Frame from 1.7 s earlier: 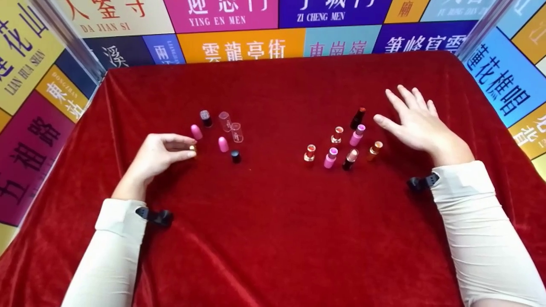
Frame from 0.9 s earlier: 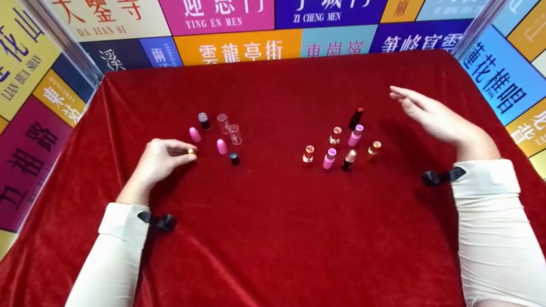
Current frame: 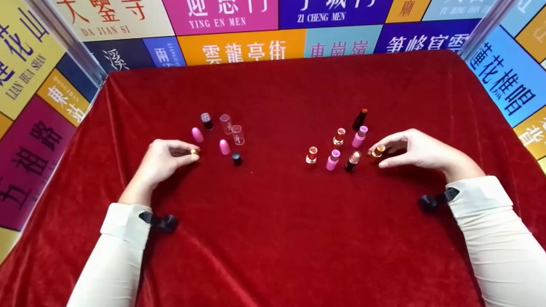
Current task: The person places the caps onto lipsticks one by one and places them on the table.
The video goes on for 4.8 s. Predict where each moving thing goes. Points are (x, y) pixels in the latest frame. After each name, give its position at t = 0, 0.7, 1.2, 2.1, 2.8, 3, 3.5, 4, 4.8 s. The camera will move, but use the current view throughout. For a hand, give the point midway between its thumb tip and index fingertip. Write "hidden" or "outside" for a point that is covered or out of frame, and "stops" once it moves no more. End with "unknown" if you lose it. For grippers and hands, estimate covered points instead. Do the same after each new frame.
gold lipstick cap: (194, 153) (194, 153) (194, 143) (250, 99) (246, 99) (247, 98) (250, 96) (248, 92) (253, 94)
gold lipstick: (377, 153) (378, 152) (377, 152) (376, 151) (380, 148) (388, 140) (364, 99) (327, 111) (314, 118)
left hand: (205, 150) (205, 150) (205, 137) (256, 91) (253, 90) (252, 89) (253, 87) (251, 84) (255, 87)
right hand: (380, 155) (375, 155) (375, 155) (376, 155) (379, 152) (388, 143) (366, 104) (332, 114) (320, 121)

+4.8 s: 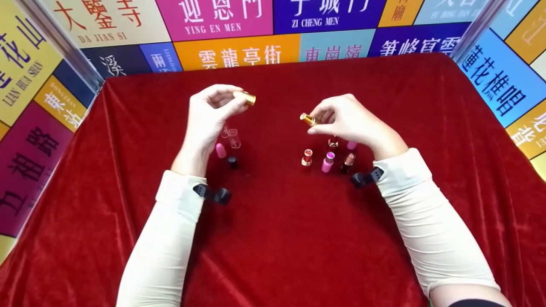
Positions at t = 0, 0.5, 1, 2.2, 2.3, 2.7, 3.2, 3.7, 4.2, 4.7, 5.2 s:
gold lipstick cap: (247, 98) (263, 105) (272, 111) (281, 119) stops
gold lipstick: (309, 120) (302, 122) (297, 123) stops
left hand: (250, 91) (266, 98) (277, 105) (288, 114) stops
right hand: (315, 124) (307, 125) (302, 126) (296, 127) stops

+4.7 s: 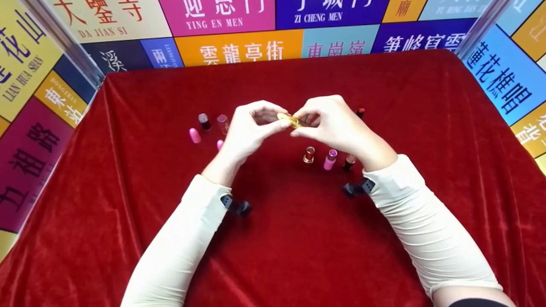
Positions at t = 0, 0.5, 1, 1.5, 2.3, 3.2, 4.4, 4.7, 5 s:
gold lipstick cap: (286, 118) (285, 117) (281, 113) (258, 95) (238, 76) (222, 84) (218, 91) stops
gold lipstick: (297, 123) (296, 122) (293, 119) (273, 103) (245, 84) (223, 94) (222, 102) stops
left hand: (294, 114) (293, 112) (289, 109) (265, 90) (246, 71) (230, 81) (210, 82) (200, 107) (203, 120)
right hand: (296, 126) (295, 124) (300, 117) (352, 98) (365, 134) (358, 139) stops

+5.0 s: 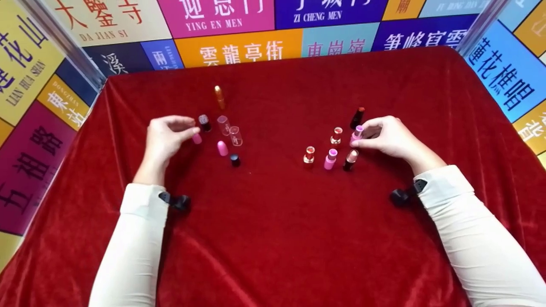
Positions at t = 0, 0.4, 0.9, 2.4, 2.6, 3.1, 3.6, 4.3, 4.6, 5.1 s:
pink lipstick cap: (196, 137) (195, 136) (195, 136) (195, 135) (195, 135) (190, 113) (236, 84) (248, 87) (254, 90) (271, 98)
pink lipstick: (357, 135) (357, 135) (357, 134) (324, 99) (322, 101) (316, 105) (313, 106) (308, 111) (306, 113) (301, 117)
left hand: (203, 122) (204, 131) (205, 133) (205, 133) (205, 133) (201, 107) (242, 75) (252, 79) (259, 82) (276, 91)
right hand: (359, 138) (359, 138) (359, 138) (327, 103) (326, 104) (321, 107) (318, 109) (312, 114) (310, 116) (306, 119)

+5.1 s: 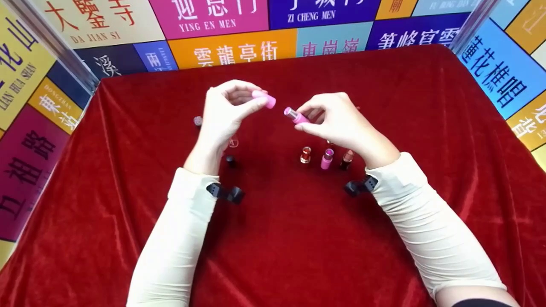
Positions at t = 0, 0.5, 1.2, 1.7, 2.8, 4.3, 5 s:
pink lipstick cap: (265, 99) (275, 106) (280, 111) (284, 114) (285, 116) (285, 117) (287, 110)
left hand: (271, 91) (282, 97) (287, 103) (291, 106) (293, 111) (294, 114) (246, 93)

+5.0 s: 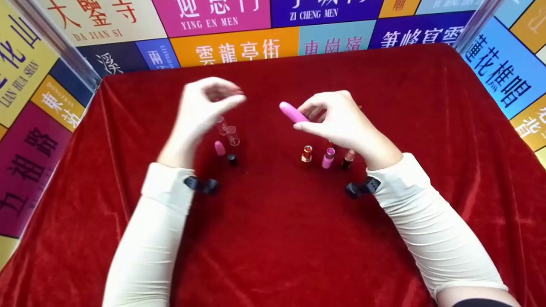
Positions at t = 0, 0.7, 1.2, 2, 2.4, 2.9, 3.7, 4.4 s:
pink lipstick cap: (288, 109) (293, 104) (292, 102) (246, 75) (242, 82) (240, 91) stops
pink lipstick: (300, 119) (305, 115) (303, 112) (248, 91) (244, 95) (242, 103) stops
left hand: (247, 91) (210, 115) stops
right hand: (300, 118) (304, 114) (304, 110) (253, 83) (250, 89) (248, 98) (295, 40) (359, 108)

